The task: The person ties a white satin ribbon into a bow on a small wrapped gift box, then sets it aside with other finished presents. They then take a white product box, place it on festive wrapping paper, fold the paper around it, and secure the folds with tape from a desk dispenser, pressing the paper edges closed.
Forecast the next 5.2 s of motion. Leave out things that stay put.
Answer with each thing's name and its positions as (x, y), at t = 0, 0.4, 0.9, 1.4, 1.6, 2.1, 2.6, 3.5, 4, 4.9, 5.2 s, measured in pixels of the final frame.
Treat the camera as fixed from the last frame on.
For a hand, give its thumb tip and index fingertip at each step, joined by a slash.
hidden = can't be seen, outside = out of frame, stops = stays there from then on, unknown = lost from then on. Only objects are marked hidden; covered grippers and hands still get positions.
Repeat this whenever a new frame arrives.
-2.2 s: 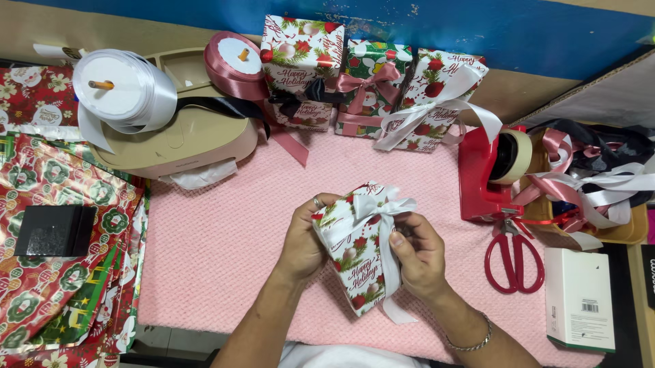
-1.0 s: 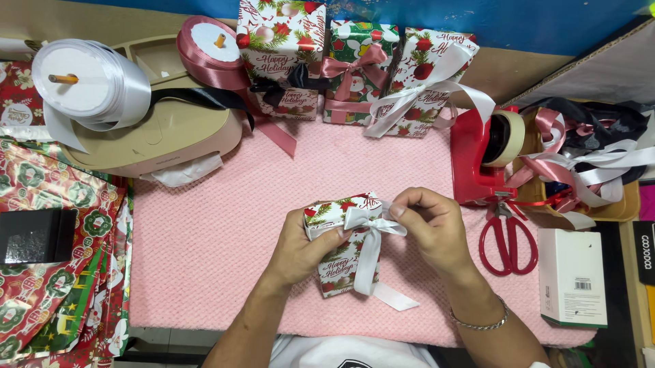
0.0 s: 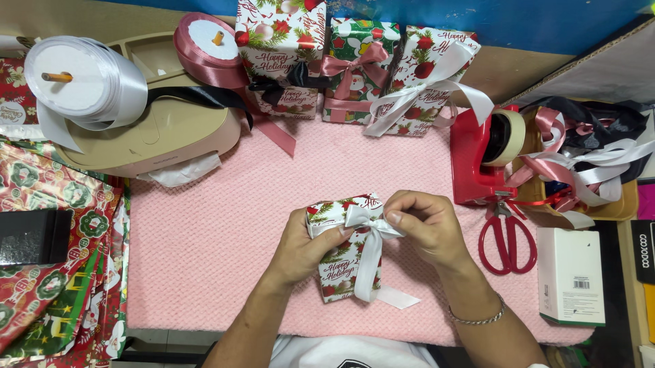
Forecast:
gift box in white Happy Holidays paper: (345, 248) (345, 253) (346, 253) (342, 258) (342, 258) (343, 259) (344, 256) (342, 267) stops
white satin ribbon bow: (372, 222) (368, 222) (364, 219) (361, 225) (361, 226) (360, 227) (363, 224) (357, 233) (355, 232) (352, 235) (350, 234)
left hand: (346, 231)/(355, 223) (345, 229)/(357, 219) (357, 227)/(323, 187) (362, 220)/(332, 204) (361, 220)/(332, 202) (360, 224)/(326, 206) (348, 237)/(331, 202) (347, 243)/(352, 209) (345, 242)/(340, 210) (342, 230)/(334, 210) (342, 227)/(336, 211)
right hand: (393, 216)/(388, 217) (383, 220)/(377, 194) (378, 216)/(374, 194) (385, 211)/(377, 199) (374, 222)/(365, 202) (374, 223)/(370, 209) (385, 213)/(379, 212) (371, 234)/(372, 215) (372, 222)/(370, 214) (370, 238)/(368, 211) (356, 246)/(366, 219)

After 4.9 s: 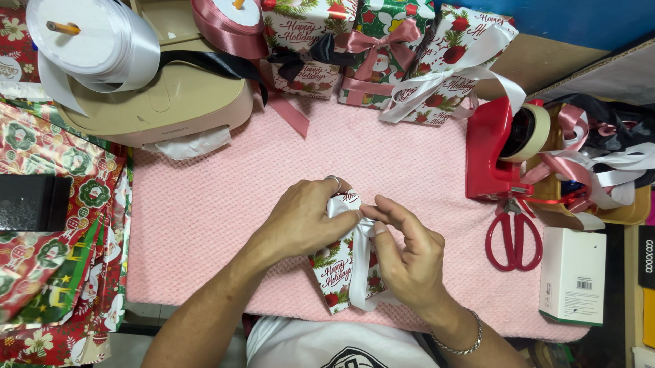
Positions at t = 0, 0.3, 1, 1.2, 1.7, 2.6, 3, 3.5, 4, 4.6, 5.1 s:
gift box in white Happy Holidays paper: (345, 254) (344, 254) (343, 255) (343, 256) (345, 257) (343, 259) (356, 262) stops
white satin ribbon bow: (361, 222) (360, 221) (361, 226) (362, 225) (363, 227) (363, 228) (366, 238) (367, 236) (370, 234) (372, 237) (376, 237)
left hand: (352, 216)/(343, 195) (352, 213)/(345, 196) (351, 218)/(351, 202) (355, 219)/(353, 203) (356, 220)/(353, 205) (356, 220)/(355, 206) (361, 220)/(362, 210) (362, 222)/(363, 209) (367, 221)/(364, 209) (366, 222)/(362, 209) (373, 224)/(370, 206)
right hand: (380, 226)/(380, 199) (366, 234)/(379, 207) (385, 214)/(380, 204) (373, 221)/(367, 208) (370, 220)/(370, 214) (381, 220)/(374, 215) (547, 230)/(543, 226) (522, 180)/(519, 180) (531, 189)/(548, 180) (527, 199)/(513, 202) (521, 199)/(515, 201)

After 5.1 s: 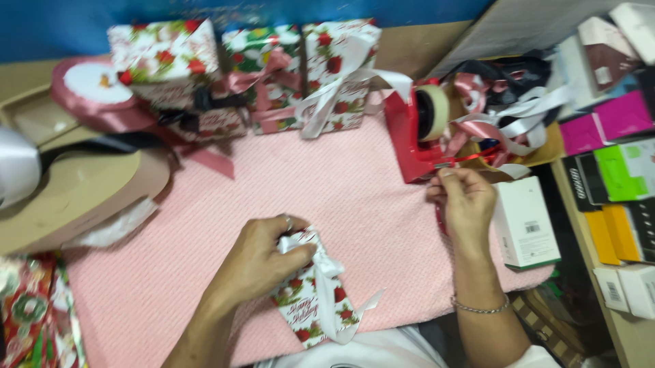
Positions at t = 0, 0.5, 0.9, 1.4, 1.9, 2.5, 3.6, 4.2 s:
gift box in white Happy Holidays paper: (310, 288) (307, 294) (305, 294) (305, 295) (306, 295) (303, 298) (299, 267) (260, 222)
white satin ribbon bow: (319, 258) (322, 258) (322, 258) (320, 260) (320, 259) (317, 259) (297, 224) (263, 164)
left hand: (310, 248)/(307, 229) (307, 255)/(308, 237) (311, 257)/(309, 238) (310, 256)/(307, 236) (310, 257)/(308, 238) (304, 258)/(304, 244) (283, 218)/(287, 208) (251, 220)/(250, 207)
right hand: (447, 171)/(443, 175) (405, 211)/(402, 211) (336, 255)/(339, 245) (332, 252)/(332, 242) (330, 249)/(333, 242) (321, 244)/(331, 222) (337, 267)/(323, 255) (345, 247)/(317, 249)

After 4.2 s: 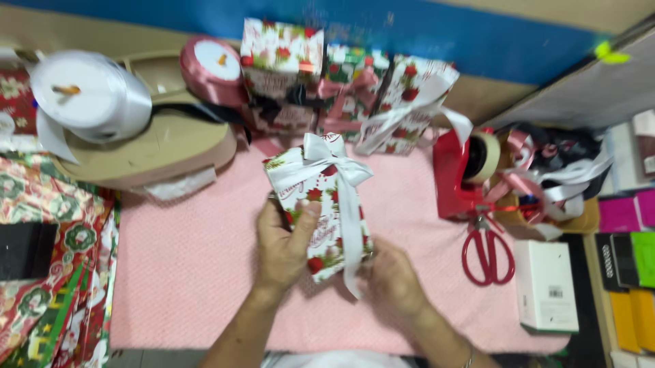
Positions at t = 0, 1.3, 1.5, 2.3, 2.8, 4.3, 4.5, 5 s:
gift box in white Happy Holidays paper: (320, 210) (310, 175) (308, 176) (332, 197) (356, 232) (356, 212) (350, 204) (347, 204)
white satin ribbon bow: (338, 160) (337, 122) (334, 123) (350, 139) (390, 187) (384, 175) (375, 169) (371, 161)
left hand: (315, 205)/(313, 195) (301, 160)/(300, 153) (301, 160)/(299, 154) (315, 176)/(324, 171) (347, 212)/(349, 204) (353, 270)/(344, 238) (354, 263)/(342, 232) (354, 260)/(346, 232)
right hand: (384, 255)/(355, 252) (351, 274)/(349, 275) (349, 287)/(343, 283) (352, 256)/(343, 251) (381, 236)/(377, 225) (383, 231)/(373, 216) (402, 227)/(376, 217) (382, 237)/(366, 234)

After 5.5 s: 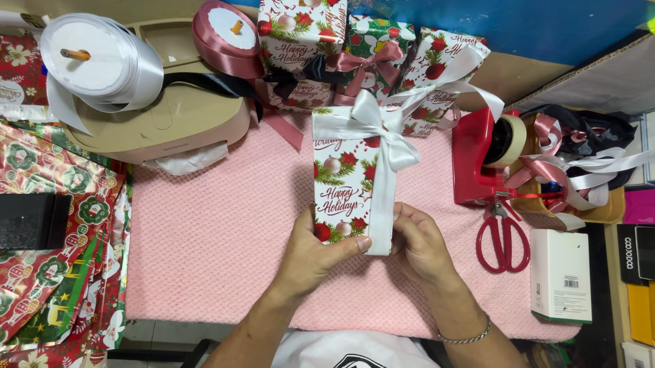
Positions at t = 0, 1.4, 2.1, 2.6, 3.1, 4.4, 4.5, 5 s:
gift box in white Happy Holidays paper: (355, 180) (336, 199) (364, 201) (371, 200) (355, 187) (371, 200) (371, 202) (378, 207)
white satin ribbon bow: (382, 131) (304, 188) (329, 175) (332, 173) (314, 175) (334, 173) (334, 175) (343, 174)
left hand: (366, 242)/(360, 214) (356, 218)/(331, 202) (346, 217)/(332, 197) (351, 215)/(334, 195) (344, 190)/(341, 187) (355, 205)/(350, 198) (358, 206)/(354, 201) (355, 220)/(355, 212)
right hand: (393, 214)/(379, 216) (347, 246)/(364, 223) (374, 216)/(370, 199) (380, 217)/(376, 196) (352, 256)/(375, 189) (364, 225)/(397, 164) (362, 219)/(393, 165) (361, 227)/(385, 182)

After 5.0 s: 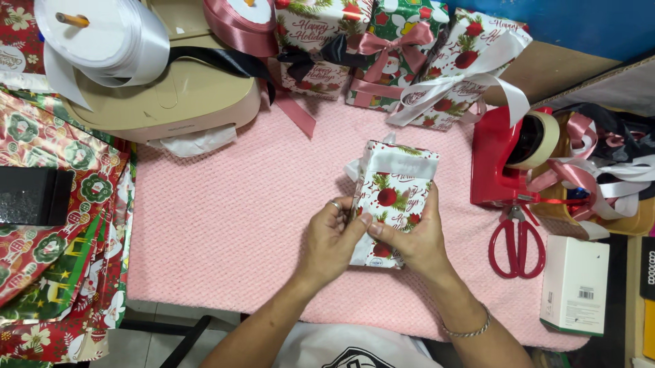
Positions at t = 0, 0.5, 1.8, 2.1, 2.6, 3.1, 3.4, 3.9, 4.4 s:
white satin ribbon bow: (357, 167) (349, 164) (377, 157) (376, 159) (373, 159) (374, 155) (377, 158) (376, 162) (375, 163)
left hand: (366, 216)/(367, 208) (353, 210)/(357, 197) (374, 201)/(376, 194) (375, 200)/(376, 192) (373, 201)/(374, 193) (374, 199)/(377, 193) (379, 201)/(382, 194) stops
right hand: (372, 224)/(401, 178) (401, 220)/(426, 182) (540, 195)/(548, 194) (534, 203)/(520, 207) (527, 205)/(518, 207) (495, 212)/(493, 211) (408, 202)/(405, 202) (391, 193)/(396, 194) (383, 192)/(395, 196)

